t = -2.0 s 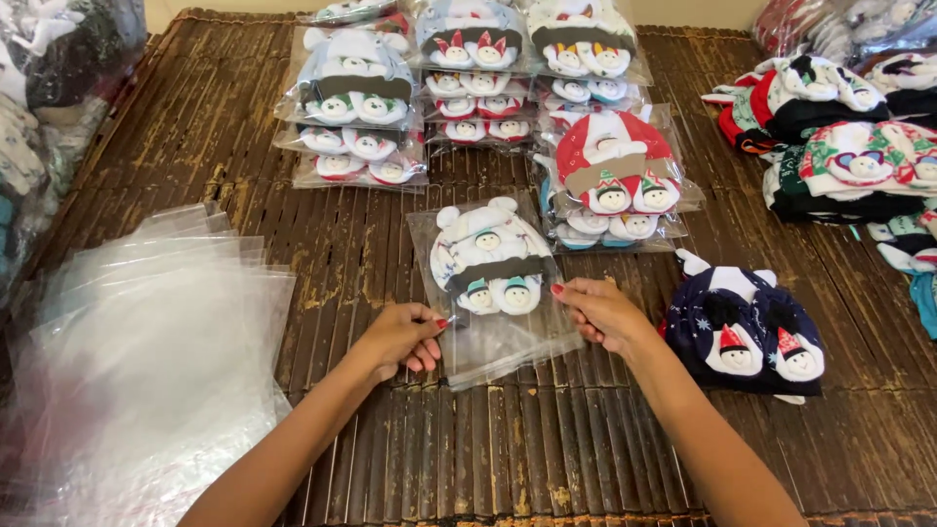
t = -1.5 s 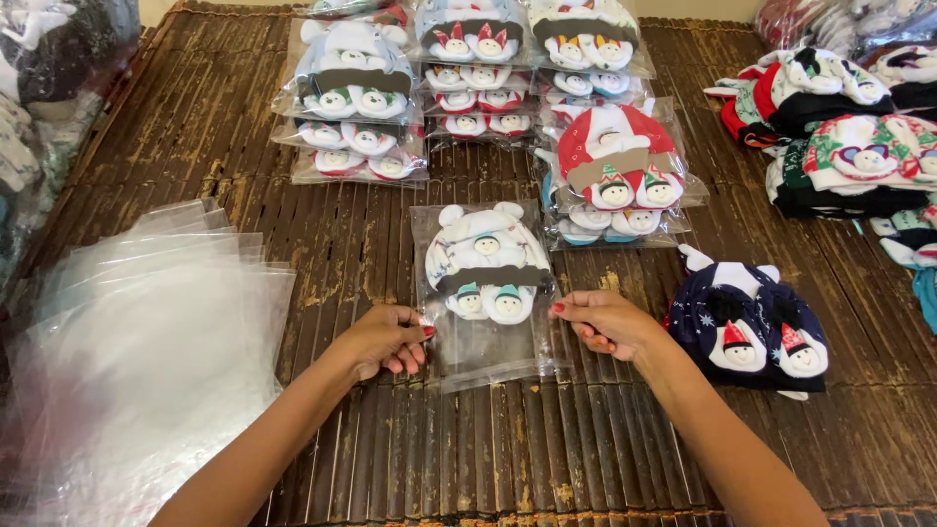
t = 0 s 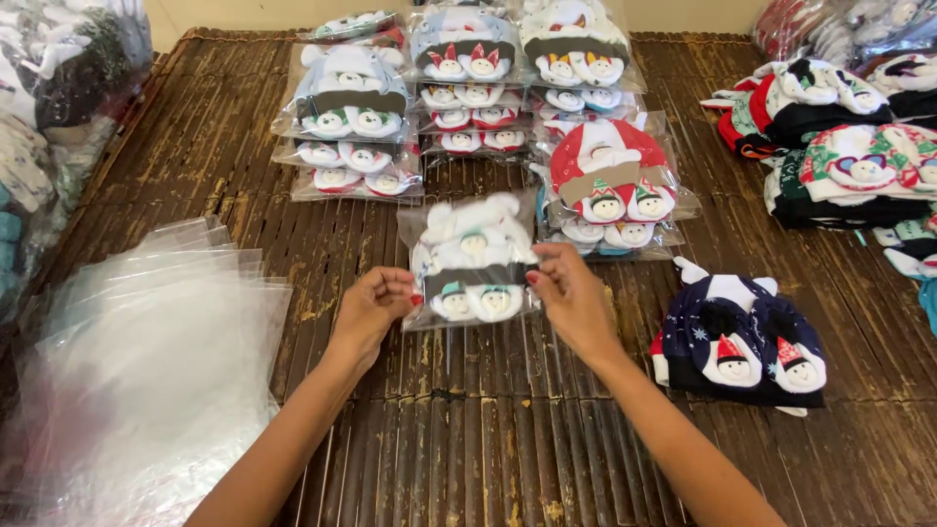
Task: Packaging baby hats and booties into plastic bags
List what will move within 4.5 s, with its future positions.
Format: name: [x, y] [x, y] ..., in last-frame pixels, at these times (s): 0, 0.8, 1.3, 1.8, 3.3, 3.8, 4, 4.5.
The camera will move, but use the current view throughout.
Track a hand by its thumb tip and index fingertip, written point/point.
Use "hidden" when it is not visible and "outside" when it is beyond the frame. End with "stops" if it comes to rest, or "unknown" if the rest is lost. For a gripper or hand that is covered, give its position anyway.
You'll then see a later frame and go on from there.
bagged white baby hat and booties set: [473, 263] [620, 155] [625, 149] stops
navy and white baby hat with ears: [732, 328] [732, 328] [732, 328] [735, 305] [522, 328] stops
navy snowman bootie: [794, 354] [794, 354] [794, 354] hidden [566, 345] [569, 345] [571, 333] [610, 324]
navy snowman bootie: [731, 347] [731, 347] [731, 347] hidden [508, 355] stops
left hand: [418, 303]/[411, 275] [556, 190]/[557, 178] [519, 230]/[512, 206] [480, 304]/[490, 289] [481, 319]/[482, 282] [500, 337]/[508, 314] [498, 335]/[506, 313] [471, 309]/[479, 290]
right hand: [533, 275]/[532, 249] [680, 175]/[682, 155] [681, 378]/[683, 310] [761, 308]/[756, 298] [553, 319]/[575, 299] [558, 329]/[565, 307] [583, 316]/[576, 304] [558, 336]/[548, 328]

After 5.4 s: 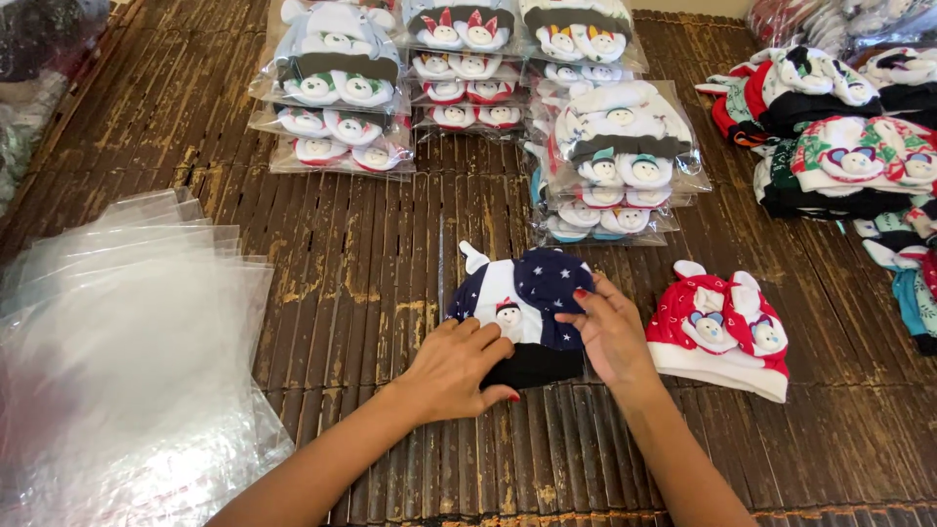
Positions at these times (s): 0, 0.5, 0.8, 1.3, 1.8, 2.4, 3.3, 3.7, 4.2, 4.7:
navy snowman bootie: [552, 281] [538, 318] [499, 385] [488, 378] [495, 373] [491, 370] [493, 373] [491, 370] [508, 378] [508, 378]
left hand: [510, 391]/[504, 354] [494, 352]/[495, 346] [499, 339]/[501, 335] [499, 331]/[499, 330] [492, 332]/[496, 323] [491, 333]/[496, 320] [485, 347]/[503, 319] [482, 355]/[503, 320] [490, 327]/[498, 312] [522, 364]/[530, 342]
right hand: [577, 289]/[576, 279] [546, 346]/[540, 302] [513, 411]/[504, 386] [485, 411]/[485, 371] [516, 396]/[519, 386] [499, 391]/[503, 379] [508, 367]/[504, 364] [502, 338]/[512, 338] [594, 307]/[585, 299] [615, 348]/[597, 308]

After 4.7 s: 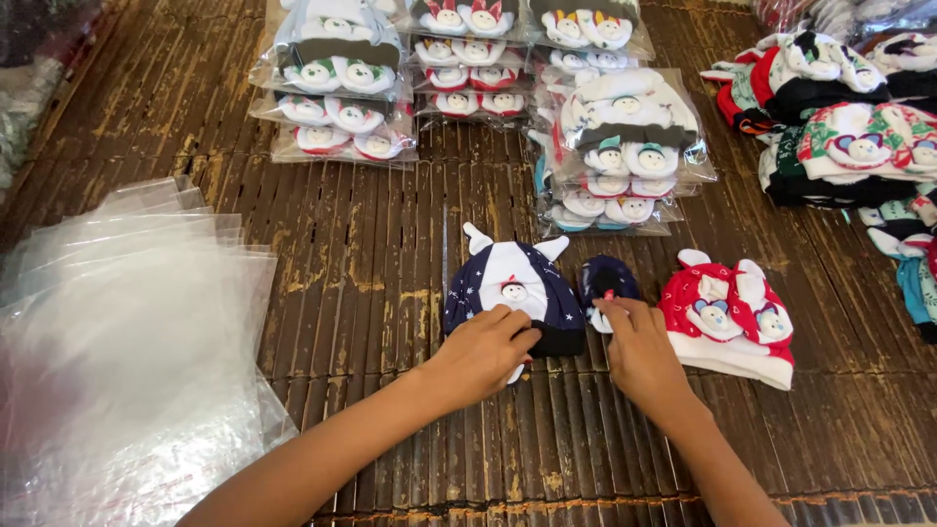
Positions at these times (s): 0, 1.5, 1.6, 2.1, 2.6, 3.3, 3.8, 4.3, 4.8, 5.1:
navy snowman bootie: [609, 291] [560, 366] stops
left hand: [524, 356]/[532, 334] [528, 374]/[531, 364] [509, 387]/[524, 373] [487, 388]/[500, 375] [541, 357]/[551, 326] [514, 353]/[540, 339] [496, 317]/[495, 320] [471, 365]/[485, 334] [470, 365]/[477, 355] [476, 366]/[476, 354]
right hand: [617, 340]/[600, 300] [568, 384]/[565, 349] [569, 385]/[564, 351] [573, 383]/[564, 349] [573, 366]/[576, 356] [567, 359]/[565, 353] [569, 353]/[565, 348] [506, 362]/[514, 360] [508, 364]/[515, 362] [565, 319]/[564, 322]

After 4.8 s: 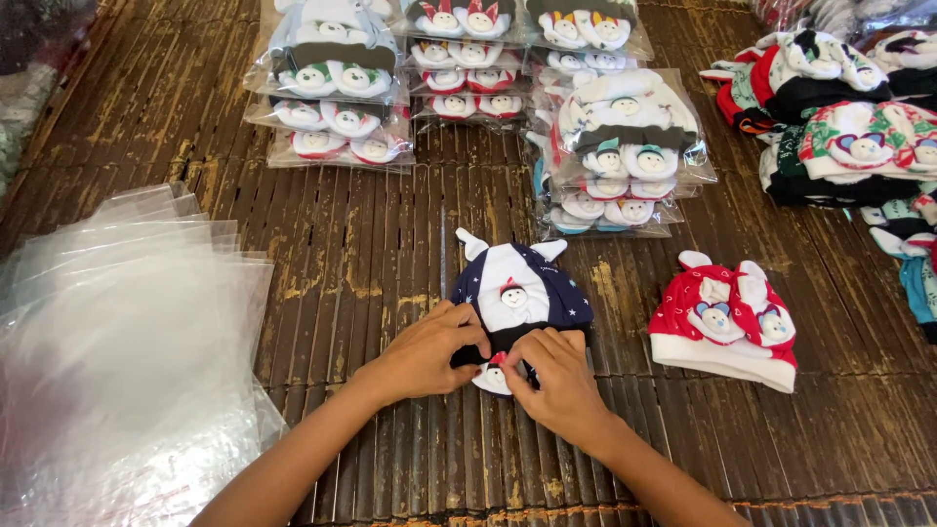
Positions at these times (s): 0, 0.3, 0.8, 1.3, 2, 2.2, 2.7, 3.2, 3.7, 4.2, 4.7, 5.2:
left hand: [469, 370]/[475, 360] [474, 371]/[474, 359] [492, 350]/[489, 343] [487, 350]/[484, 344] [489, 335]/[495, 321] [491, 337]/[498, 320] [490, 334]/[500, 332] [499, 358]/[493, 350] [487, 348]/[483, 343] [492, 338]/[511, 329] [493, 333]/[501, 314] [504, 332]/[508, 300]
right hand: [507, 369]/[514, 367] [563, 322]/[562, 326] [589, 330]/[587, 320] [587, 356]/[588, 340] [570, 320]/[573, 312] [582, 321]/[577, 313] [564, 326]/[554, 321] [553, 358]/[554, 354] [549, 350]/[549, 347] [547, 334]/[538, 322] [543, 335]/[536, 311] [540, 323]/[523, 290]

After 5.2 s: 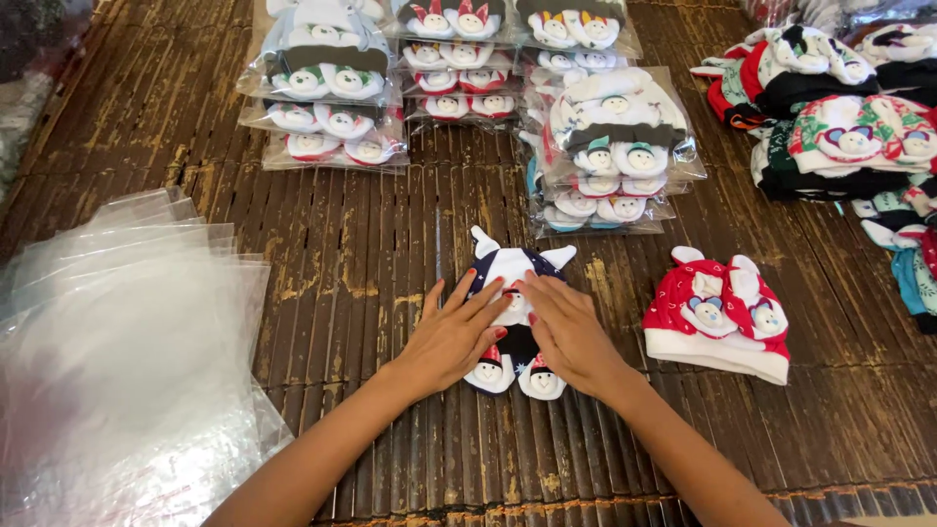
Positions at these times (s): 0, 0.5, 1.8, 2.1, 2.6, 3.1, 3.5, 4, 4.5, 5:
navy and white baby hat with ears: [515, 302] [514, 302] [511, 297] [511, 297] [511, 297] [512, 301] [513, 301] [517, 330] [500, 343] [496, 344]
navy snowman bootie: [543, 378] [543, 378] [543, 378] [543, 378] [543, 378] [543, 378] [543, 378] [553, 414] [546, 423] [553, 422]
navy snowman bootie: [489, 370] [489, 370] [489, 370] [489, 370] [489, 370] [489, 370] [489, 370] [490, 404] [488, 421] [490, 423]
clear plastic bag: hidden hidden [365, 250] [453, 259] [448, 238] [448, 243] [446, 243] [425, 227] [435, 243] [429, 240]
left hand: [500, 328]/[504, 297] [498, 328]/[501, 299] [439, 302]/[424, 290] [529, 392]/[503, 296] [447, 281]/[446, 287] [482, 321]/[481, 307] [483, 317]/[496, 293] [450, 270]/[470, 248] [471, 315]/[468, 302] [459, 296]/[475, 291]
right hand: [536, 319]/[519, 287] [544, 291]/[524, 277] [479, 367]/[478, 321] [526, 301]/[520, 314] [565, 279]/[557, 285] [523, 307]/[556, 299] [507, 302]/[532, 279] [533, 335]/[543, 299] [520, 348]/[538, 303] [477, 357]/[465, 307]

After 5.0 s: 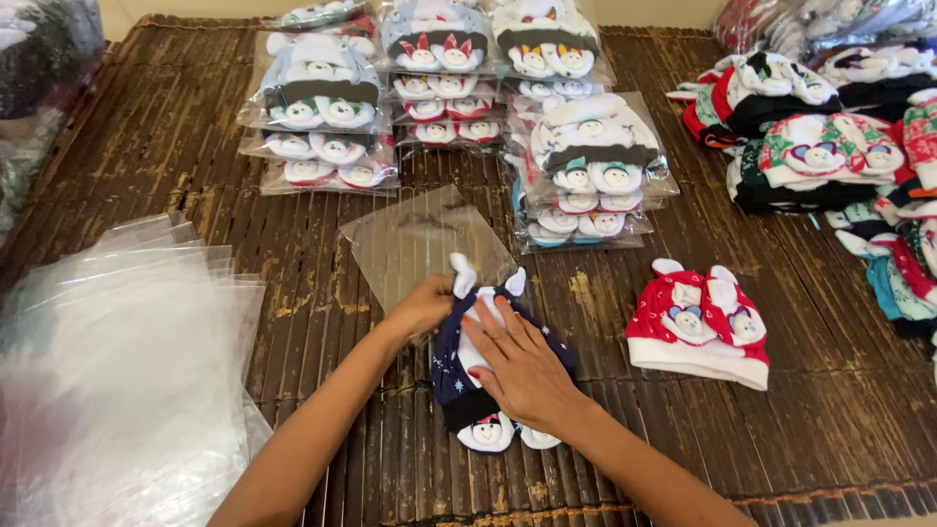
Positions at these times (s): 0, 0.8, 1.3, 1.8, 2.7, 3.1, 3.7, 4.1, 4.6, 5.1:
navy and white baby hat with ears: [492, 351] [494, 354] [499, 351] [499, 347] [499, 348] [502, 347] [494, 347] [501, 313] [494, 313] [486, 302]
navy snowman bootie: [540, 435] [540, 435] [540, 435] [540, 435] [540, 435] [540, 435] [554, 413] [548, 371] [544, 369] [542, 333]
navy snowman bootie: [486, 430] [486, 430] [486, 430] [486, 430] [486, 430] [486, 430] [493, 428] [506, 388] [501, 387] [505, 368]
clear plastic bag: [426, 256] [442, 226] [421, 238] [429, 230] [446, 235] [469, 237] [466, 240] [465, 242] [448, 240] [412, 249]
left hand: [457, 310]/[472, 305] [499, 311]/[511, 289] [483, 295]/[486, 276] [492, 293]/[501, 269] [503, 305]/[513, 281] [495, 323]/[519, 305] [454, 334]/[469, 329] [456, 329]/[470, 327] [474, 356]/[477, 327] [500, 323]/[494, 270]
right hand: [475, 367]/[462, 318] [462, 359]/[473, 343] [532, 297]/[521, 271] [516, 305]/[514, 279] [515, 302]/[511, 301] [562, 314]/[552, 312] [526, 358]/[541, 344] [545, 313]/[556, 307] [543, 333]/[562, 318] [546, 299]/[538, 297]

